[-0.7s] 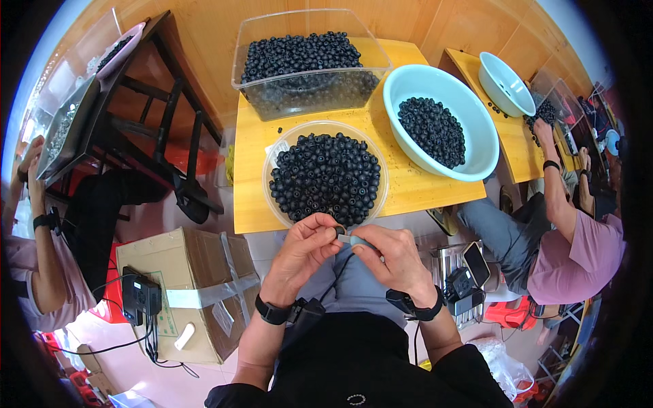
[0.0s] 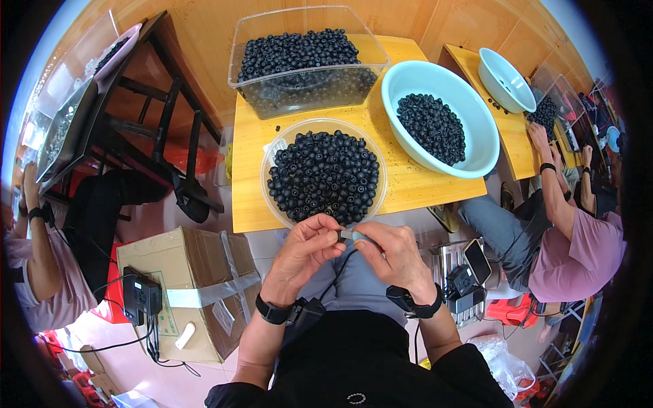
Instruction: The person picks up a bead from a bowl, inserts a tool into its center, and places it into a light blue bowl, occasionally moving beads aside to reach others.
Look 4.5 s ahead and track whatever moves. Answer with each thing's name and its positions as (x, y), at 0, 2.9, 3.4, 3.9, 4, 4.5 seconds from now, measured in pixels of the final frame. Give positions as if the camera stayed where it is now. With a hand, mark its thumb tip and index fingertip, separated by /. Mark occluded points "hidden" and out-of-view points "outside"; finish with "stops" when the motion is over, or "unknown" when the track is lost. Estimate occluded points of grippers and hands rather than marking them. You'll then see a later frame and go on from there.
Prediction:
small knife with light blue handle: (357, 237) (399, 195) stops
right hand: (355, 245)/(357, 234) (387, 194)/(392, 179) stops

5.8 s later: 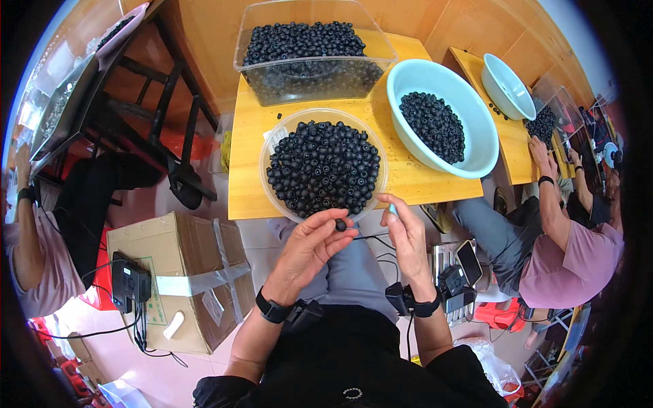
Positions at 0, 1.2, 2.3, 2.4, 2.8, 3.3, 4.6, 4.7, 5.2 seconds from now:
small knife with light blue handle: (392, 209) (357, 239) (364, 242) (364, 241) (385, 222) (417, 201) (351, 234) stops
black bead: (341, 224) (343, 228) (343, 249) (344, 251) hidden hidden hidden hidden hidden
left hand: (330, 222)/(342, 208) (333, 228)/(339, 218) (338, 248)/(335, 234) (337, 250)/(335, 237) (340, 240)/(342, 226) (328, 183)/(331, 166) (328, 222)/(335, 213) stops
right hand: (390, 215)/(381, 202) (354, 245)/(356, 232) (343, 255)/(344, 243) (344, 254)/(346, 244) (367, 235)/(371, 223) (403, 200)/(408, 185) (348, 242)/(351, 229) stops

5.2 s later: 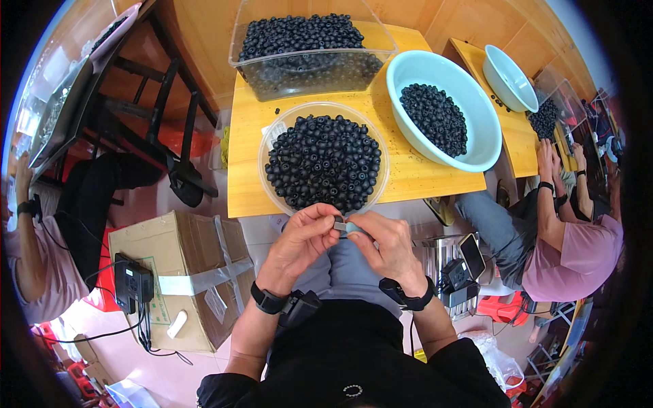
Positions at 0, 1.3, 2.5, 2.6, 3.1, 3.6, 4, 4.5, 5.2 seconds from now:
small knife with light blue handle: (351, 227) (377, 221) (401, 214) (398, 217) (364, 217) (347, 223) (347, 225) (367, 211) (398, 202)
black bead: (339, 219) (345, 238) hidden hidden hidden hidden hidden hidden hidden
black bead: hidden hidden hidden hidden (329, 203) (332, 211) (333, 216) (331, 221) hidden
left hand: (328, 218)/(334, 211) (334, 235)/(338, 226) (326, 199)/(329, 185) (325, 194)/(329, 181) (319, 199)/(329, 192) (320, 206)/(329, 201) (323, 209)/(329, 206) (320, 215)/(325, 209) (325, 221)/(326, 216)
right hand: (351, 235)/(352, 223) (365, 233)/(369, 216) (392, 214)/(393, 204) (389, 215)/(391, 207) (360, 223)/(362, 210) (345, 230)/(346, 217) (347, 230)/(348, 219) (361, 217)/(365, 204) (374, 212)/(381, 201)

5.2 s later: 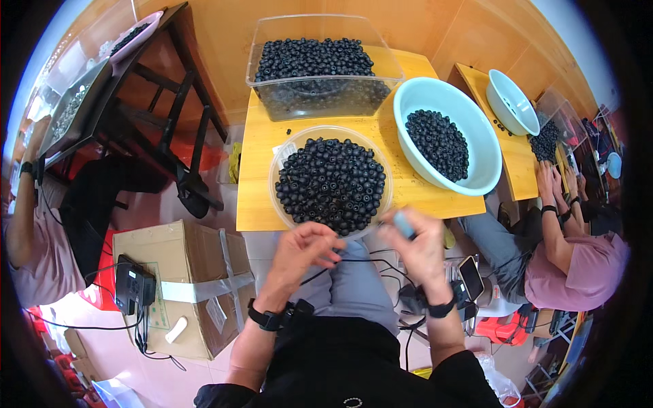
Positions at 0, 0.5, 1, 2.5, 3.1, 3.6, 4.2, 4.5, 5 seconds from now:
small knife with light blue handle: (401, 223) (407, 225) (389, 241) (358, 248) (372, 242) (369, 251) (483, 166) (416, 220) (396, 235)
black bead: hidden hidden (322, 214) (345, 241) (347, 244) (350, 270) hidden hidden hidden
left hand: (331, 239)/(332, 234) (306, 221)/(302, 213) (324, 219)/(321, 210) (334, 240)/(339, 233) (338, 243)/(340, 233) (344, 269)/(342, 254) (336, 209)/(333, 201) (351, 206)/(343, 200) (339, 221)/(342, 206)
right hand: (378, 233)/(385, 222) (396, 225)/(400, 212) (379, 241)/(381, 231) (358, 254)/(359, 244) (352, 254)/(358, 237) (350, 266)/(351, 263) (459, 163)/(470, 145) (405, 222)/(409, 213) (385, 237)/(388, 230)

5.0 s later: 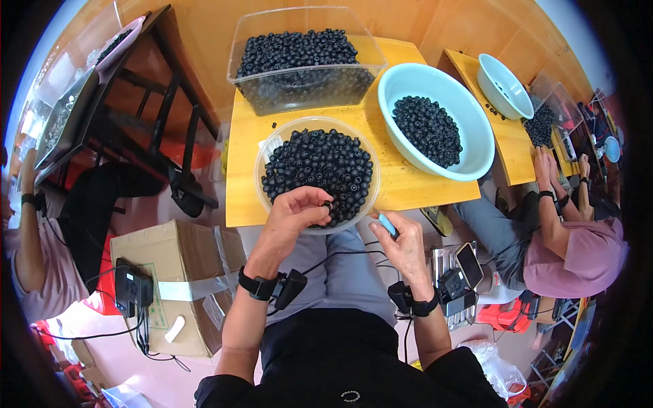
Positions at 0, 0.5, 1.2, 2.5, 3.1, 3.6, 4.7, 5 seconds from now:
small knife with light blue handle: (386, 224) (355, 231) (348, 232) (348, 238) (357, 239) (414, 200) (342, 233) (344, 230)
black bead: (329, 206) (330, 219) (335, 224) (332, 230) hidden hidden hidden hidden
left hand: (325, 213)/(329, 197) (321, 218)/(328, 207) (324, 222)/(329, 216) (322, 227)/(326, 220) (333, 238)/(332, 228) (293, 198)/(292, 191) (319, 225)/(327, 212) (320, 226)/(327, 211)
right hand: (374, 226)/(378, 220) (350, 236)/(351, 223) (347, 238)/(347, 228) (348, 245)/(348, 233) (347, 245)/(348, 226) (402, 197)/(405, 179) (339, 241)/(342, 230) (343, 237)/(346, 227)

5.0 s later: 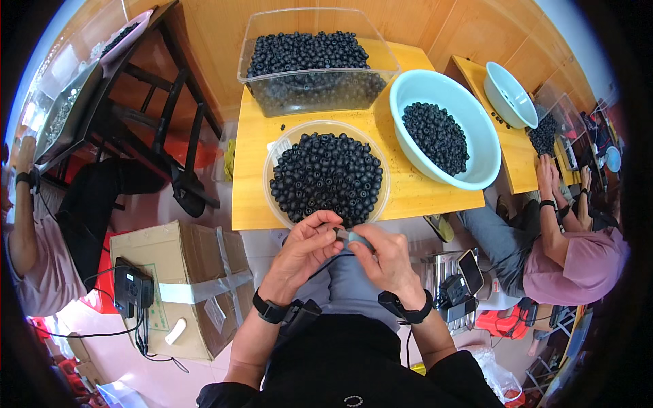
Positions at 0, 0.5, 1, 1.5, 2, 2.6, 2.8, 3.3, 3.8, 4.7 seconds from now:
small knife with light blue handle: (353, 237) (353, 246) (354, 245) (389, 211) (351, 251) (371, 238) (357, 259) (448, 193) (390, 234) (357, 244)
black bead: (338, 232) (338, 235) (340, 237) (340, 257) (337, 242) (345, 256) hidden hidden hidden hidden
left hand: (329, 232)/(336, 217) (328, 233)/(333, 224) (330, 235)/(334, 227) (330, 257)/(340, 247) (326, 240)/(332, 230) (336, 257)/(341, 246) (341, 255)/(343, 238) (307, 224)/(308, 215) (329, 218)/(330, 207) (329, 227)/(338, 218)
right hand: (352, 244)/(355, 234) (351, 253)/(355, 241) (350, 252)/(353, 240) (386, 215)/(387, 211) (349, 260)/(350, 247) (361, 247)/(364, 231) (349, 267)/(347, 247) (434, 191)/(441, 170) (381, 234)/(382, 226) (352, 251)/(353, 238)

